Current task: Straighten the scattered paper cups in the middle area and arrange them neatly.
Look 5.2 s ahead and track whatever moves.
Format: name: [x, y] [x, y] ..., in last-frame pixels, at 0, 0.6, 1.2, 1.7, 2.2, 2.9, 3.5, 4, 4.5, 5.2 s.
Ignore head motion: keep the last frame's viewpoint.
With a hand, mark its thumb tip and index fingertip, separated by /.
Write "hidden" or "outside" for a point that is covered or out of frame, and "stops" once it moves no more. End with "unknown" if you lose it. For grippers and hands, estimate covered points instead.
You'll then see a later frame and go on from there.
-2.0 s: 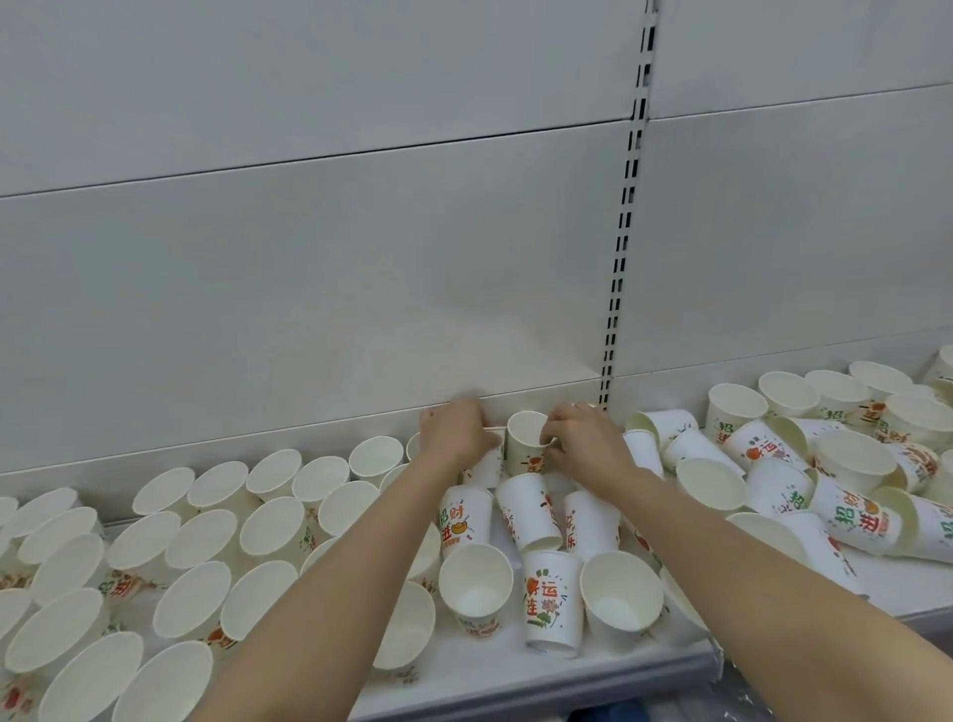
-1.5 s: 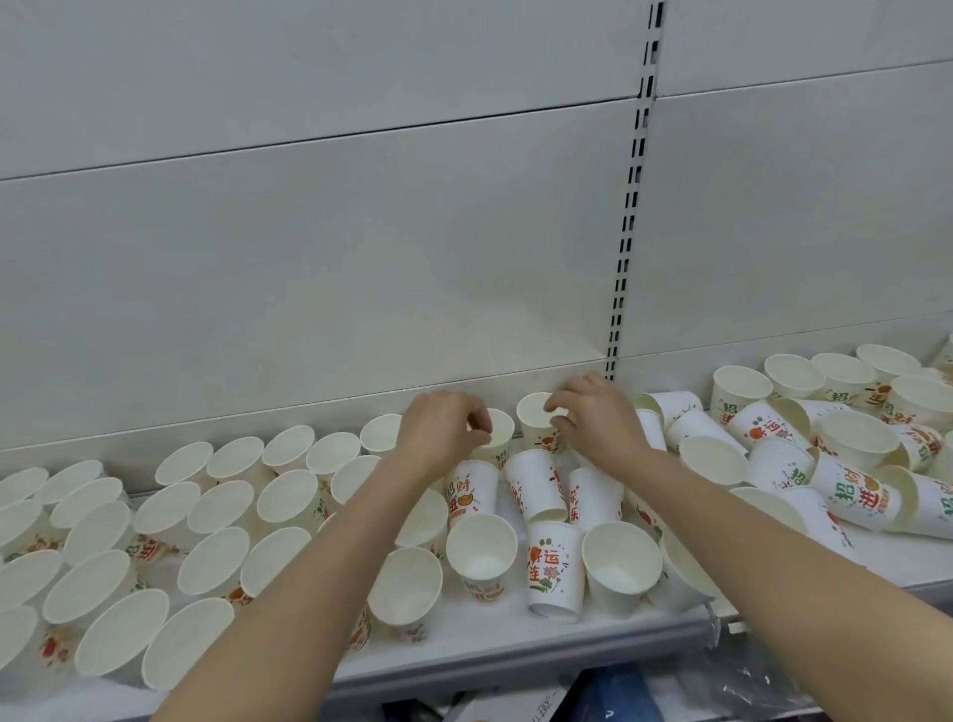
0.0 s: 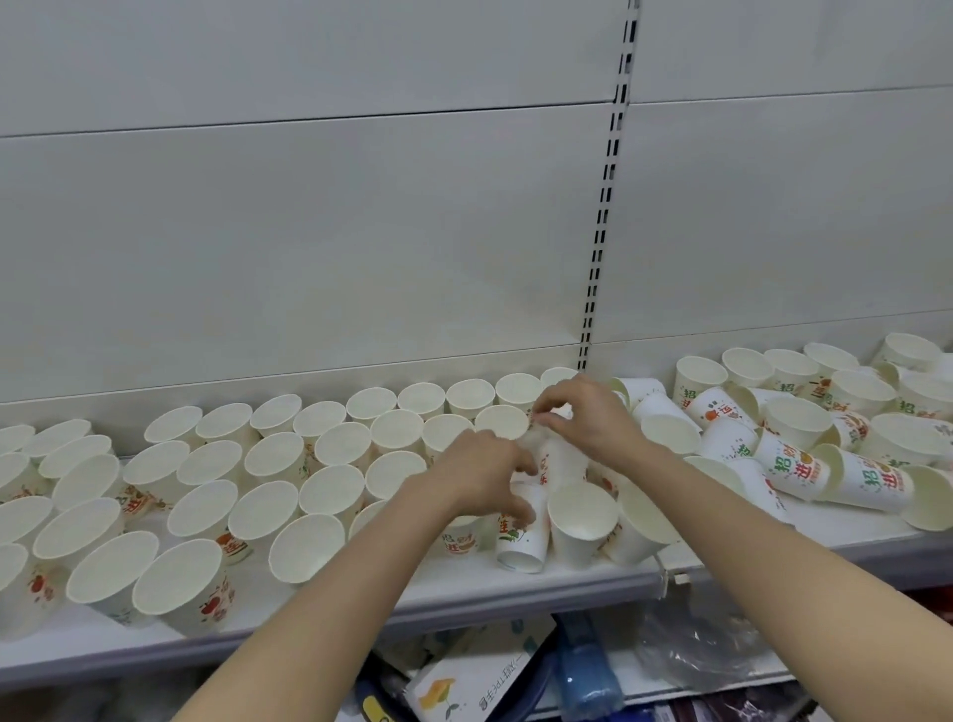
white printed paper cup: [523, 529] [507, 505] [504, 501] [511, 514] [511, 514] [511, 514] hidden hidden hidden hidden
white printed paper cup: [563, 459] [553, 462] [542, 455] [550, 463] [550, 463] [550, 463] hidden hidden hidden hidden
white printed paper cup: [609, 405] [609, 405] [609, 405] [597, 432] [582, 432] [564, 425] [549, 419] stops
white printed paper cup: [637, 392] [637, 392] [637, 392] [601, 414] [600, 420] [602, 401] [610, 384] stops
white printed paper cup: hidden hidden hidden [629, 463] [629, 463] [629, 463] [634, 468] [631, 435] [632, 445] [632, 445]
white printed paper cup: hidden hidden hidden hidden hidden hidden [648, 387] [640, 388] [652, 385] [669, 382]
left hand: [533, 512]/[535, 467] [508, 508]/[507, 505] [519, 510]/[510, 488] [571, 406]/[567, 398] [573, 415]/[570, 406] [591, 418]/[591, 417] [632, 441]/[619, 439] [615, 433]/[607, 433] [673, 398]/[662, 389] [668, 399]/[649, 377]
right hand: [538, 414]/[535, 411] [557, 444]/[573, 449] [552, 465]/[552, 466] [630, 407]/[624, 408] [620, 390]/[614, 378] [617, 397]/[616, 395] [675, 383]/[670, 383] [663, 381]/[651, 376] [650, 385]/[624, 384] [676, 387]/[648, 374]

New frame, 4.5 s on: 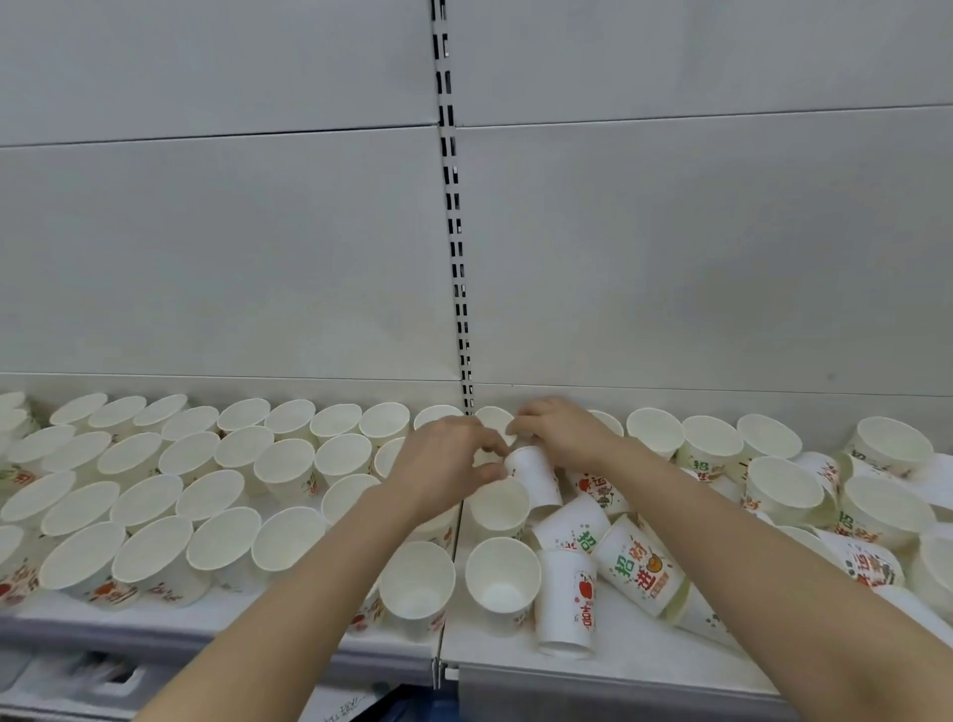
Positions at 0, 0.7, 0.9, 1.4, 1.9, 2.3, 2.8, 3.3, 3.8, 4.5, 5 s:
white printed paper cup: [533, 476] [542, 486] [540, 487] [521, 465] [519, 465] [505, 459] hidden hidden hidden hidden hidden
white printed paper cup: [572, 527] [572, 527] [572, 527] [572, 527] [572, 527] [571, 536] [569, 513] [418, 514] stops
left hand: [508, 463]/[508, 448] [538, 459]/[530, 429] [540, 465]/[531, 445] [518, 466]/[512, 463] [522, 464]/[520, 464] [581, 527]/[600, 500] [560, 516]/[558, 511] [523, 631]/[508, 610] [483, 636]/[469, 628] [549, 541]/[556, 517] [540, 504]/[541, 488]
right hand: [535, 437]/[509, 431] [562, 445]/[535, 424] [563, 451]/[532, 435] [555, 426]/[550, 427] [560, 454]/[562, 462] [597, 456]/[596, 458] [637, 523]/[635, 517] [510, 463]/[517, 461] [478, 454]/[488, 463] [641, 562]/[637, 543] [631, 592]/[617, 535]

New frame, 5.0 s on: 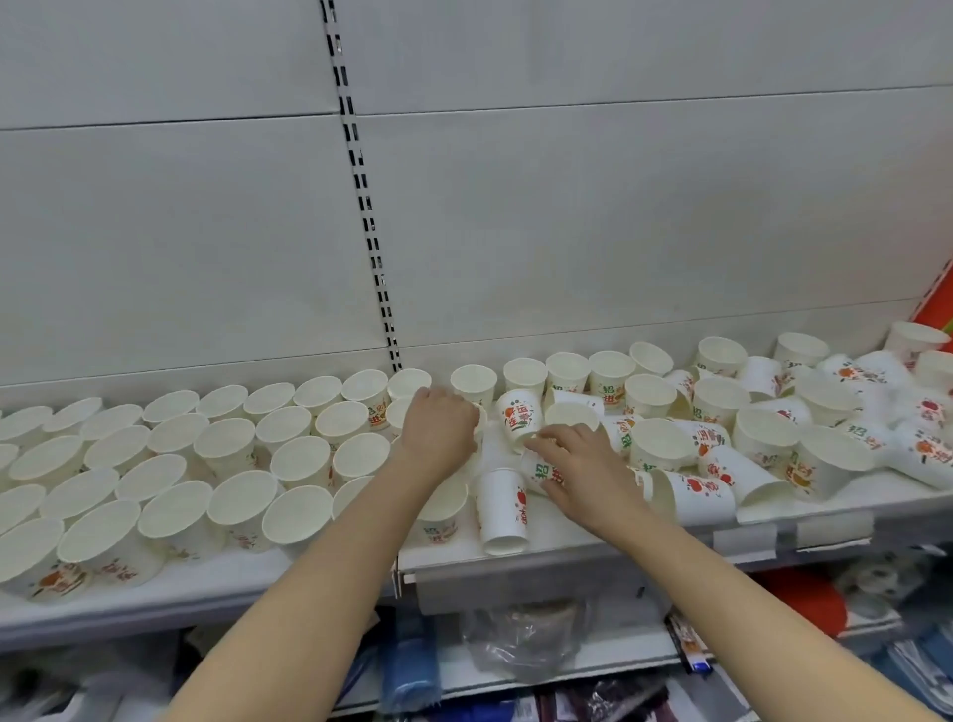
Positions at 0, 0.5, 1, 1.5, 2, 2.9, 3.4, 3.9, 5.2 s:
white printed paper cup: [502, 509] [494, 497] [485, 473] [485, 476] [485, 476] hidden hidden hidden hidden
white printed paper cup: [620, 496] [620, 496] [620, 496] [620, 496] [619, 498] [617, 502] [586, 486] [579, 476] [599, 480]
white printed paper cup: [694, 499] [694, 499] [694, 499] [694, 499] [694, 499] [694, 499] [694, 499] [694, 499] [675, 498]
left hand: [469, 433]/[468, 422] [511, 463]/[498, 460] [498, 451]/[484, 441] [527, 409]/[512, 384] [514, 401]/[516, 396] [559, 464]/[541, 441] [552, 381]/[546, 386] [573, 386]/[551, 383] [597, 410]/[598, 380]
right hand: [546, 485]/[532, 445] [526, 459]/[515, 431] [545, 471]/[557, 465] [551, 496]/[554, 472] [591, 493]/[598, 461] [608, 523]/[595, 449] [577, 516]/[599, 431] [581, 503]/[584, 435] [674, 504]/[676, 468]

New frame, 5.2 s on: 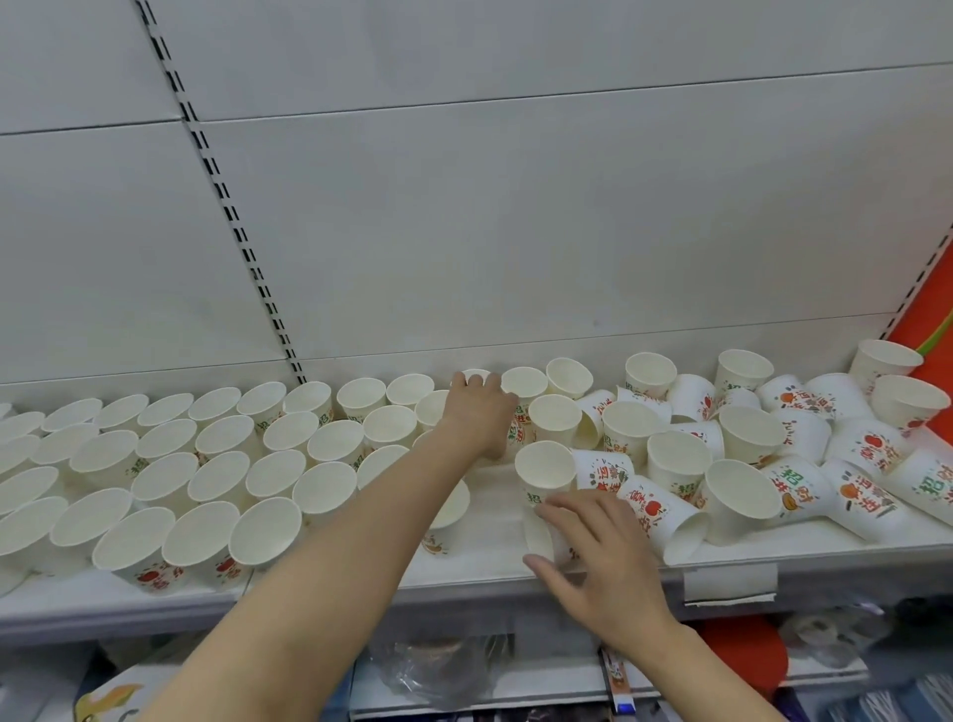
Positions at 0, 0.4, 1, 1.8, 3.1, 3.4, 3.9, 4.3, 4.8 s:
white printed paper cup: [554, 536] [549, 539] [502, 513] [494, 501] hidden hidden hidden hidden hidden
white printed paper cup: [602, 470] [602, 470] [602, 470] [602, 470] [561, 476] stops
white printed paper cup: [661, 517] [661, 517] [661, 517] [661, 517] [614, 509] [590, 513] [594, 521] stops
white printed paper cup: hidden hidden hidden hidden [651, 407] [651, 407] [650, 400] [636, 388] [620, 374]
left hand: [493, 433]/[502, 399] [497, 451]/[526, 398] [476, 477]/[483, 479] [591, 448]/[576, 437] [556, 467]/[552, 463] [562, 420]/[563, 417] [590, 395]/[600, 394] [571, 368]/[573, 377] [617, 390]/[623, 384]
right hand: [529, 548]/[542, 506] [541, 581]/[529, 516] [503, 540]/[534, 528] [674, 569]/[690, 561] [636, 482]/[639, 488] [616, 498]/[622, 500] [679, 396]/[664, 382] [636, 386]/[607, 373] [635, 385]/[634, 381]

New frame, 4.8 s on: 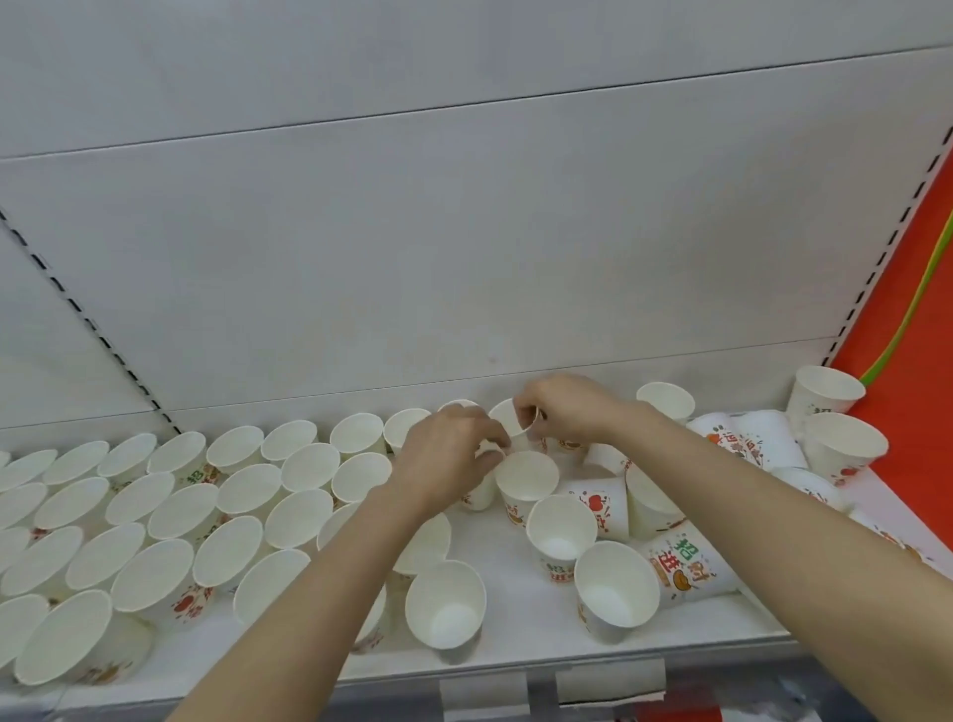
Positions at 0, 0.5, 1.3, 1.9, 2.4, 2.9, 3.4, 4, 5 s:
white printed paper cup: [615, 590] [615, 590] [552, 592] [556, 597] [556, 597] [556, 597] [556, 597] [556, 597] hidden
white printed paper cup: [561, 534] [562, 544] [500, 551] [500, 551] [500, 551] hidden hidden hidden hidden
white printed paper cup: [514, 421] [535, 439] [535, 439] [535, 439] hidden hidden hidden hidden hidden
white printed paper cup: [689, 563] [689, 563] [689, 563] [688, 575] [661, 580] [655, 574] [663, 584] stops
white printed paper cup: [770, 564] [770, 564] [770, 564] [770, 564] [770, 564] [770, 564] [762, 559] [713, 561] [675, 552]
white printed paper cup: [611, 437] [611, 437] [611, 437] [611, 437] [611, 437] [606, 456] [629, 453] hidden hidden
white printed paper cup: [662, 487] [662, 487] [662, 487] [662, 487] [662, 487] [662, 487] [662, 487] [643, 485] hidden
white printed paper cup: [880, 550] [880, 550] [880, 550] [880, 550] [880, 550] [880, 550] [880, 550] [880, 550] [900, 513]
left hand: [499, 446]/[510, 436] [553, 543]/[570, 521] [549, 494]/[564, 475] [603, 506]/[615, 496] [626, 475]/[608, 467] [626, 436]/[635, 418] [653, 445]/[642, 429] [681, 482]/[657, 463] [731, 496]/[725, 492]
right hand: [533, 432]/[531, 428] [566, 442]/[561, 434] [542, 626]/[549, 599] [691, 583]/[713, 524] [678, 581]/[682, 540] [670, 602]/[667, 568] [734, 566]/[807, 504] [705, 576]/[748, 498] [881, 524]/[932, 472]

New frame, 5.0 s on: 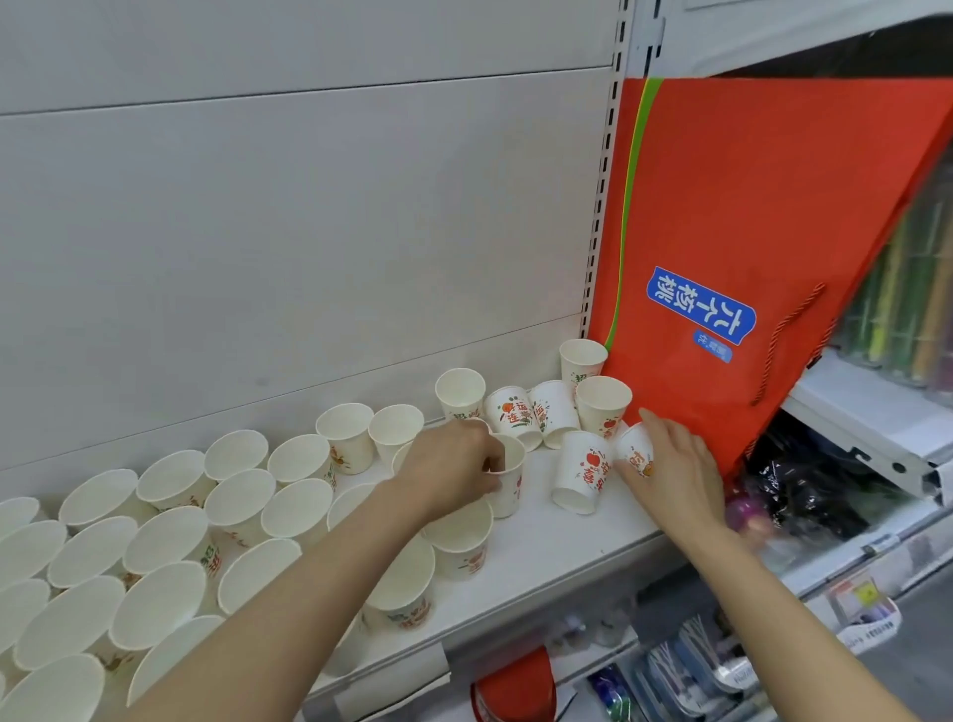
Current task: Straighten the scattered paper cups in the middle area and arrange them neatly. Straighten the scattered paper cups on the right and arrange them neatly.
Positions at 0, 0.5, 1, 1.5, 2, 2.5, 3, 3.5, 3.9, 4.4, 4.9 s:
white printed paper cup: [502, 473] [500, 477] [500, 477] [500, 477] [500, 477] [500, 477] [500, 477] [501, 476] [478, 471] [478, 471] hidden
white printed paper cup: [634, 450] [636, 466] [630, 477] stops
white printed paper cup: [581, 470] [581, 470] [581, 470] [581, 470] [581, 470] [581, 470] [566, 481] [558, 476] [522, 529] [477, 550] [477, 557]
white printed paper cup: [512, 415] [512, 415] [517, 426] [509, 394] stops
left hand: [497, 470]/[495, 466] [513, 420]/[509, 410] [528, 405]/[519, 388] [503, 384]/[504, 366] [458, 444]/[475, 416] [451, 452]/[486, 426] [440, 408]/[451, 399] [506, 492]/[499, 491] [468, 526]/[477, 495] [426, 602]/[430, 546] [493, 433]/[496, 404]
right hand: [621, 462]/[648, 412] [619, 484]/[663, 444] [647, 436]/[674, 399] [551, 386]/[554, 360] [546, 382]/[553, 383] [563, 402]/[559, 394] [552, 448]/[553, 428] [551, 468]/[543, 456] [523, 558]/[517, 541] [471, 579]/[473, 556] [617, 410]/[609, 398]

